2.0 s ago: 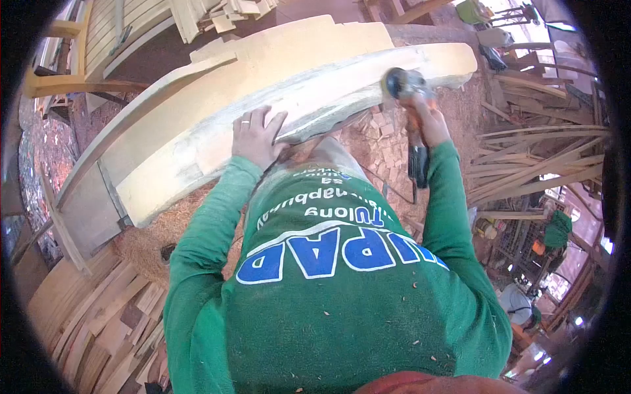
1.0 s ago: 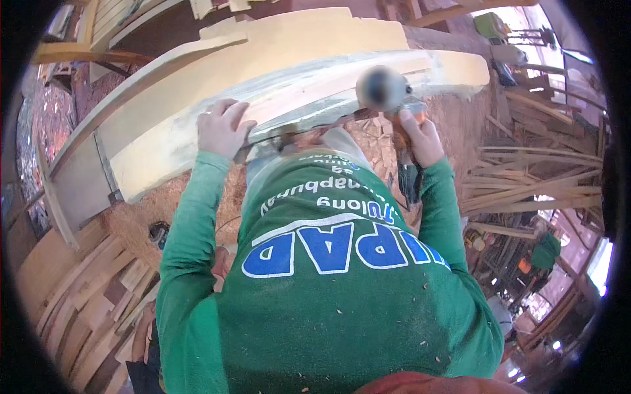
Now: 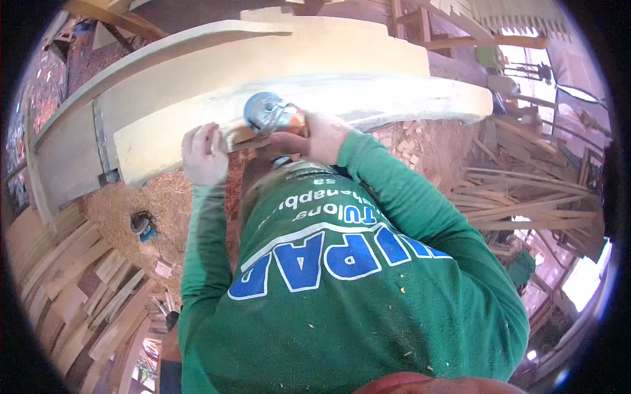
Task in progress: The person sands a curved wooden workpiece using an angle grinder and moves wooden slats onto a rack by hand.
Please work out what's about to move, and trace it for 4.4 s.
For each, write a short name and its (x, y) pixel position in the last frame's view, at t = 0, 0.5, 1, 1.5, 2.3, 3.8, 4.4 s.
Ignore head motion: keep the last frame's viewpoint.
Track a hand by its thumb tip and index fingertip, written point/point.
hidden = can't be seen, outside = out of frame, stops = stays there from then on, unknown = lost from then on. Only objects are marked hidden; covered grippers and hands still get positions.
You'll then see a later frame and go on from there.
orange and grey angle grinder: (287, 120) (425, 103) (463, 108) (434, 110) (476, 133) (471, 138) (390, 128)
pale wooden slat: (326, 104) (326, 104) (326, 104) (331, 94) outside hidden hidden
pink-streaked wooden slat: hidden hidden hidden hidden hidden (436, 70) (369, 106)
left hand: (218, 133)/(212, 123) (302, 99)/(298, 89) (300, 103)/(296, 98) (309, 126)/(299, 98) outside (321, 117)/(314, 80) (262, 141)/(252, 113)
right hand: (276, 141)/(286, 125) (420, 103)/(413, 105) (465, 99)/(453, 106) (432, 108)/(423, 114) (478, 133)/(466, 134) (473, 138)/(462, 135) (382, 137)/(381, 129)

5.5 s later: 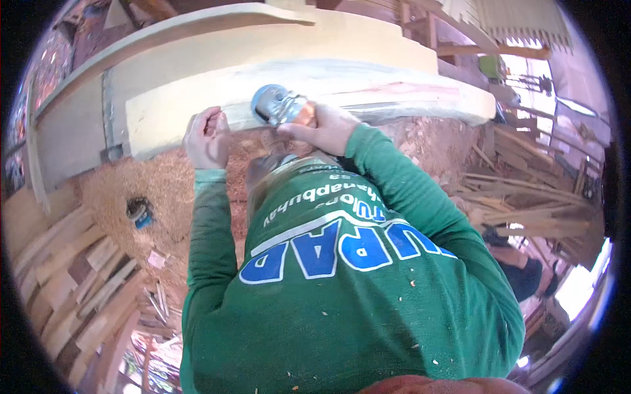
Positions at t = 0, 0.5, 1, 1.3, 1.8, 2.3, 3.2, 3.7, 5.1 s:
orange and grey angle grinder: (298, 113) (403, 103) (467, 106) (485, 113) (468, 116) (429, 116) (441, 112) (435, 114) (350, 103)
pink-streaked wooden slat: (349, 96) (387, 85) (410, 94) stops
left hand: (222, 116)/(216, 110) (318, 90)/(310, 80) (324, 72)/(314, 67) (326, 70)/(317, 66) (345, 79)/(340, 70) (295, 124)/(291, 100) (352, 95)/(347, 73) (286, 78)/(267, 59) (213, 87)/(200, 74)
right hand: (284, 134)/(298, 116) (394, 105)/(386, 99) (463, 105)/(454, 107) (485, 106)/(475, 115) (465, 112)/(455, 118) (422, 119)/(414, 122) (436, 115)/(423, 113) (429, 111)/(423, 114) (336, 113)/(336, 108)

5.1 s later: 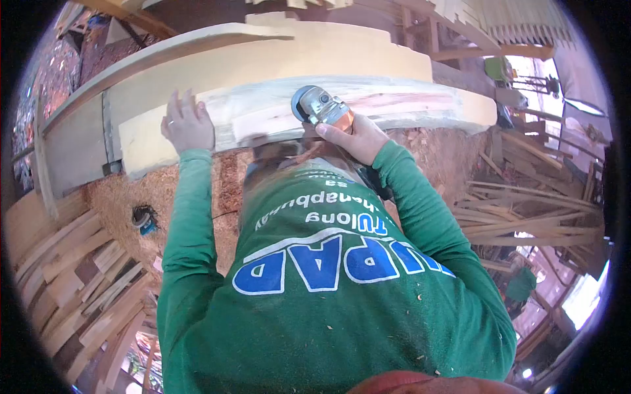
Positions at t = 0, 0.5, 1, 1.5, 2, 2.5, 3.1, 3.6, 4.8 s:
orange and grey angle grinder: (337, 118) (271, 132) (408, 112) (468, 119) (434, 118) (324, 125) (368, 105) (432, 107) (466, 124)
pink-streaked wooden slat: (351, 105) (351, 105) (361, 105) (387, 105) (373, 104) (370, 100) (370, 100) (370, 100) (382, 104)
left hand: (201, 104)/(188, 91) (186, 130)/(167, 118) (309, 120)/(306, 107) (317, 98)/(306, 89) (323, 91)/(319, 89) (183, 127)/(175, 120) (271, 146)/(267, 140) (357, 147)/(355, 140) (323, 119)/(317, 95)
right hand: (320, 130)/(324, 123) (254, 152)/(279, 138) (397, 109)/(396, 114) (468, 106)/(457, 114) (427, 116)/(419, 115) (306, 142)/(317, 137) (362, 109)/(359, 108) (425, 119)/(421, 125) (466, 115)/(452, 118)

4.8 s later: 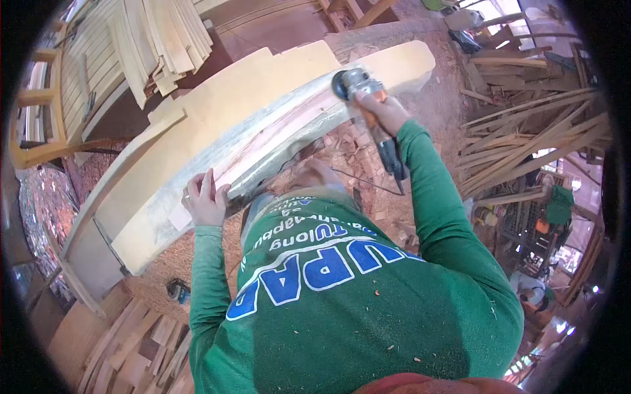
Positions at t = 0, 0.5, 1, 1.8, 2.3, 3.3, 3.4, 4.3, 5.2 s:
orange and grey angle grinder: (371, 103) (410, 116) (380, 121) (267, 169) (195, 222) (290, 173) (306, 164) (353, 127) (173, 231)
pink-streaked wooden slat: (274, 138) (279, 135) (257, 131) (215, 191) (198, 206) (253, 160) (259, 154) (274, 139) (274, 139)
left hand: (225, 187)/(210, 171) (225, 184)/(212, 178) (225, 174)/(216, 165) (197, 211)/(192, 206) (152, 245)/(149, 242) (199, 201)/(188, 195) (203, 195)/(191, 190) (225, 192)/(215, 180) (163, 262)/(152, 255)
right hand: (358, 97)/(357, 104) (396, 119)/(395, 114) (369, 131)/(369, 130) (257, 183)/(274, 179) (187, 241)/(204, 223) (272, 178)/(290, 183) (288, 165)/(306, 177) (342, 123)/(348, 132) (167, 252)/(184, 235)

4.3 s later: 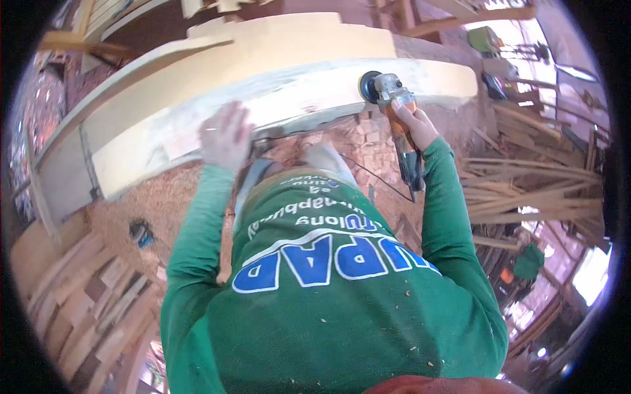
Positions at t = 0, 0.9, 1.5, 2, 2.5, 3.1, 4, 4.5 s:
orange and grey angle grinder: (399, 111) (178, 151) (223, 137) (333, 106) (415, 104) (356, 117) (174, 166) (272, 148)
left hand: (250, 127)/(245, 112) (147, 188)/(137, 177) (181, 147)/(172, 130) (230, 108)/(206, 82) (263, 99)/(239, 71) (204, 117)/(189, 98) (137, 171)/(118, 163) (204, 144)/(189, 120)
right hand: (395, 103)/(390, 115) (162, 173)/(186, 162) (202, 153)/(223, 141) (313, 111)/(320, 118) (408, 97)/(401, 107) (344, 116)/(343, 124) (157, 191)/(184, 175) (250, 159)/(267, 149)

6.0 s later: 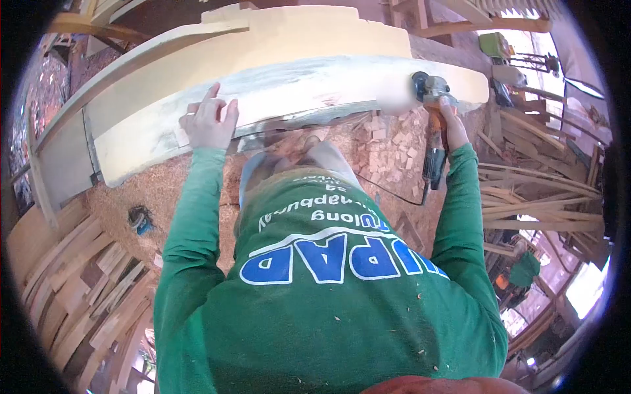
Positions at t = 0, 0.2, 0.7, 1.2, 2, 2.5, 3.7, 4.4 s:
orange and grey angle grinder: (435, 115) (404, 116) (243, 129) (215, 137) (225, 134) (363, 108) (255, 119) (249, 126)
pink-streaked wooden slat: (320, 98) (301, 98) (268, 106) stops
left hand: (233, 105)/(224, 107) (227, 109)/(219, 109) (140, 154)/(136, 151) (170, 148)/(164, 141) (181, 137)/(176, 135) (182, 136)/(177, 135) (189, 154)/(180, 142) (189, 157)/(182, 147)
right hand: (441, 99)/(426, 105) (401, 102)/(393, 110) (223, 144)/(244, 134) (195, 160)/(228, 146) (203, 156)/(232, 143) (349, 106)/(354, 121) (232, 137)/(262, 140) (225, 142)/(250, 135)

